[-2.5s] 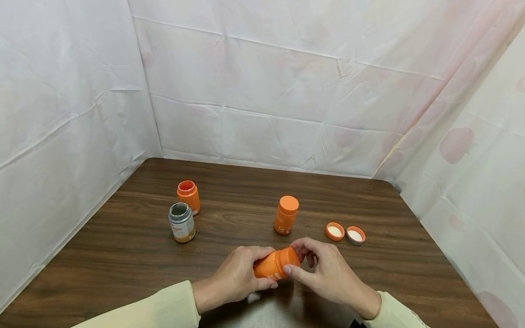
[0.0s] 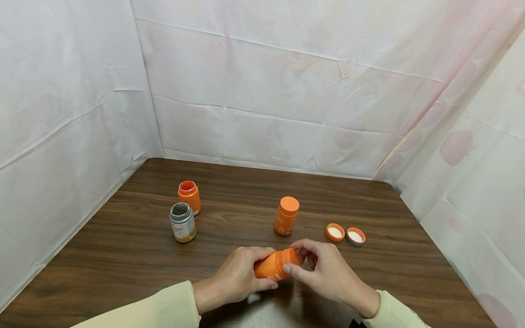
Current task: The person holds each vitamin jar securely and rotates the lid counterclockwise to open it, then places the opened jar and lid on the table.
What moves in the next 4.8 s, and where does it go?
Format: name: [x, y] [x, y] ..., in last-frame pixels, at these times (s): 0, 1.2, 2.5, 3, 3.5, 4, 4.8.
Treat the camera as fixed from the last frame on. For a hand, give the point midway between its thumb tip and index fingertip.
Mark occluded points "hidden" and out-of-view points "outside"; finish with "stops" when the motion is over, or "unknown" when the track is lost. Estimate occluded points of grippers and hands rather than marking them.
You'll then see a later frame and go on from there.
orange vitamin jar: [271, 266] [271, 266] [273, 265] [274, 265] [274, 264] [274, 264] [267, 247]
orange lid with white lining: [290, 260] [292, 262] [302, 259] [308, 258] [312, 255] [313, 257] [325, 255]
left hand: [279, 276] [279, 276] [279, 275] [279, 275] [279, 274] [278, 273] [270, 254]
right hand: [285, 261] [288, 267] [300, 264] [307, 262] [309, 261] [311, 262] [327, 262]

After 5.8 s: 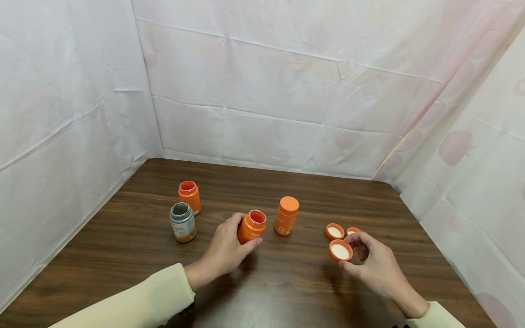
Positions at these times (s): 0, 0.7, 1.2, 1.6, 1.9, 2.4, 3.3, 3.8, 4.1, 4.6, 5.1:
orange vitamin jar: [252, 227] [237, 212] [232, 206] [229, 203] [225, 201] [221, 202] stops
orange lid with white lining: [340, 251] [352, 248] [359, 252] [362, 256] stops
left hand: [254, 232] [240, 217] [234, 210] [230, 206] [227, 205] [221, 204] [224, 194] [236, 194] [246, 200] [257, 210] [264, 219]
right hand: [343, 257] [354, 252] [362, 257] [363, 260] [366, 263] [368, 264] [361, 252] [349, 247] [343, 247] [333, 252] [325, 258]

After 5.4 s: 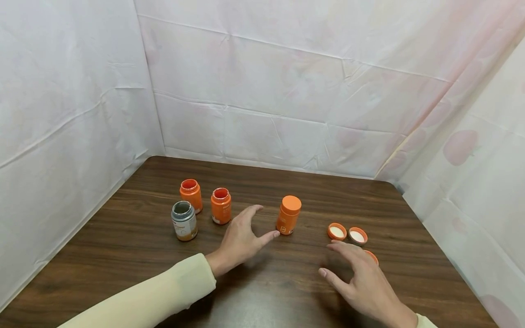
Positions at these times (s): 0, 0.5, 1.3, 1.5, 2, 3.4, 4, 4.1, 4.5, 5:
orange vitamin jar with orange lid: [289, 215] [289, 215] [289, 215] [289, 215] [289, 214] [289, 212] [282, 218] [282, 219] [280, 223] [280, 230]
left hand: [269, 221] [275, 221] [281, 217] [282, 217] [286, 216] [290, 215] [284, 221] [283, 222] [282, 227] [282, 236]
right hand: [325, 261] [318, 268] [312, 273] [312, 273] unknown

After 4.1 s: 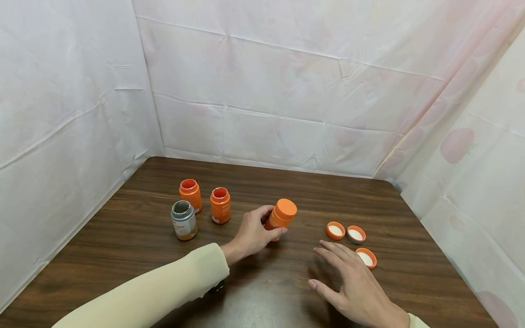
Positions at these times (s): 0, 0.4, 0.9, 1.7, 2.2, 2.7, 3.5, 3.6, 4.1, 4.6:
orange vitamin jar with orange lid: [281, 218] [279, 221] [279, 229] [276, 236] [276, 244] [279, 252] [282, 259] stops
left hand: [282, 221] [280, 226] [280, 234] [277, 242] [277, 250] [279, 258] [284, 265] stops
right hand: [311, 268] [311, 267] [311, 263] [309, 258] [307, 257] [302, 254] [295, 257] [295, 257] stops

